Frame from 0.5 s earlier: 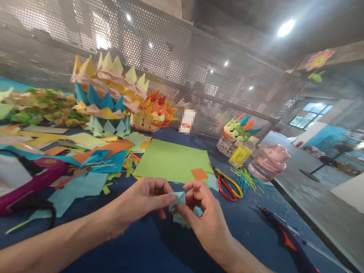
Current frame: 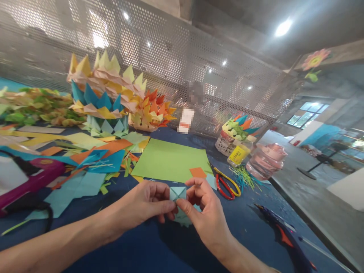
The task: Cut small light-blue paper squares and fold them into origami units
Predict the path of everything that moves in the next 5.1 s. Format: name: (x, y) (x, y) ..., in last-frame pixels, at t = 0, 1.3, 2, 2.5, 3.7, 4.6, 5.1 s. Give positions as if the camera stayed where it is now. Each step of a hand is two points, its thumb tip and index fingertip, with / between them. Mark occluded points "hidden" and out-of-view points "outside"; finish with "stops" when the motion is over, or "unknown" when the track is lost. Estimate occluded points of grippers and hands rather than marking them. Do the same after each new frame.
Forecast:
left hand: (180, 204)/(177, 209) (176, 201)/(174, 206) (178, 200)/(178, 202) (176, 197)/(174, 204) (177, 197)/(173, 208) (177, 193)/(173, 204) (178, 196)/(173, 205)
right hand: (181, 200)/(188, 186) (188, 199)/(186, 194) (181, 199)/(181, 200) (183, 200)/(178, 197) (178, 201)/(187, 177) (182, 198)/(185, 185) (183, 198)/(181, 194)

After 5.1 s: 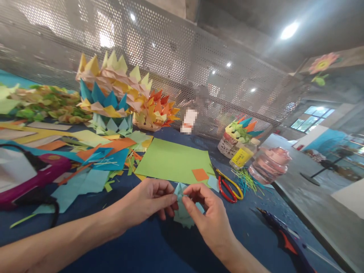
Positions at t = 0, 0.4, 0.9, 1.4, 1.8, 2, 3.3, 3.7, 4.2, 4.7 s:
left hand: (182, 197)/(176, 206) (180, 196)/(177, 205) (182, 203)/(179, 209) (179, 203)/(178, 209) (178, 202)/(177, 208) (181, 201)/(177, 210) (179, 200)/(172, 208) (183, 209)/(180, 215) (180, 199)/(175, 206) (180, 203)/(176, 212)
right hand: (186, 199)/(185, 196) (185, 201)/(183, 199) (185, 201)/(184, 202) (184, 203)/(179, 201) (184, 205)/(179, 203) (185, 205)/(180, 203) (187, 207)/(183, 204) (186, 201)/(185, 205) (185, 202)/(183, 196) (182, 204)/(180, 201)

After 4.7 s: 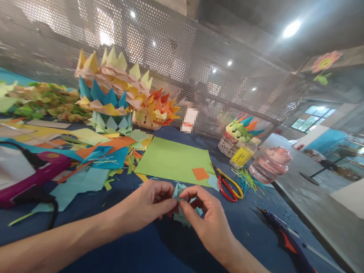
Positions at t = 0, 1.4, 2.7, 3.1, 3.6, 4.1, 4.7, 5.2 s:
small light-blue folded paper unit: (179, 192) (179, 193) (179, 196) (176, 197) (179, 190) (169, 169) (174, 182) (173, 183)
left hand: (180, 202)/(177, 211) (178, 205)/(176, 211) (176, 200)/(169, 211) (179, 188)/(173, 200) (183, 199)/(179, 203) (174, 181)/(170, 185) (177, 195)/(172, 196) (173, 196)/(171, 198)
right hand: (183, 203)/(181, 200) (184, 203)/(179, 204) (188, 197)/(186, 186) (183, 204)/(181, 198) (183, 198)/(182, 197) (174, 176)/(171, 171) (177, 189)/(174, 186) (175, 190)/(172, 189)

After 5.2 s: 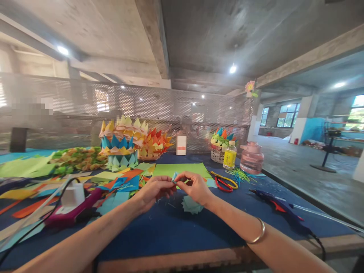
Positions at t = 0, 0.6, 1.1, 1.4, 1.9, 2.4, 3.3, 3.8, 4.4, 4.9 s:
left hand: (176, 185)/(175, 187) (177, 182)/(174, 188) (180, 184)/(175, 191) (180, 184)/(176, 191) (179, 179)/(175, 188) (176, 179)/(174, 181) (176, 179)/(174, 180) (175, 181)/(173, 180) (176, 182)/(172, 177) (176, 183)/(173, 178)
right hand: (177, 183)/(175, 183) (179, 184)/(176, 183) (177, 184)/(180, 172) (176, 185)/(180, 174) (179, 179)/(180, 181) (178, 181)/(181, 184) (179, 179)/(180, 182) (178, 182)/(180, 180) (176, 185)/(177, 183) (177, 184)/(177, 184)

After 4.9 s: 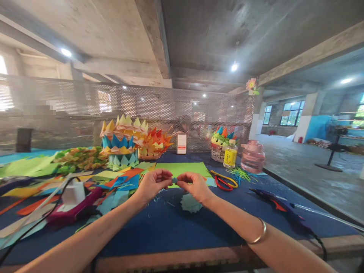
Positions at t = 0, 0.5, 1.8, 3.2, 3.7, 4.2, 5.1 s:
left hand: (175, 181)/(172, 176) (174, 183)/(173, 179) (175, 182)/(171, 181) (174, 183)/(173, 181) (176, 181)/(174, 182) (175, 181)/(173, 178) (176, 178)/(176, 183)

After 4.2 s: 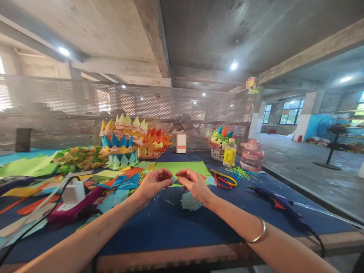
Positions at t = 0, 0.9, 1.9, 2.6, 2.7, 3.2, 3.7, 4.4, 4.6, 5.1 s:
small light-blue folded paper unit: (174, 179) (174, 182) (175, 181) (189, 172) (188, 172) (185, 180) (183, 180) (183, 170) stops
left hand: (175, 180)/(172, 177) (176, 177)/(176, 182) (177, 180)/(170, 188) (175, 180)/(173, 185) (175, 181)/(173, 185) (174, 183)/(174, 188) (175, 184)/(175, 189) (177, 187)/(183, 179) (181, 191)/(186, 177) (174, 180)/(176, 181)
right hand: (178, 178)/(176, 178) (175, 182)/(177, 185) (176, 182)/(177, 184) (194, 173)/(191, 175) (195, 174)/(191, 174) (191, 178)/(191, 179) (187, 178)/(184, 178) (188, 172)/(190, 175) stops

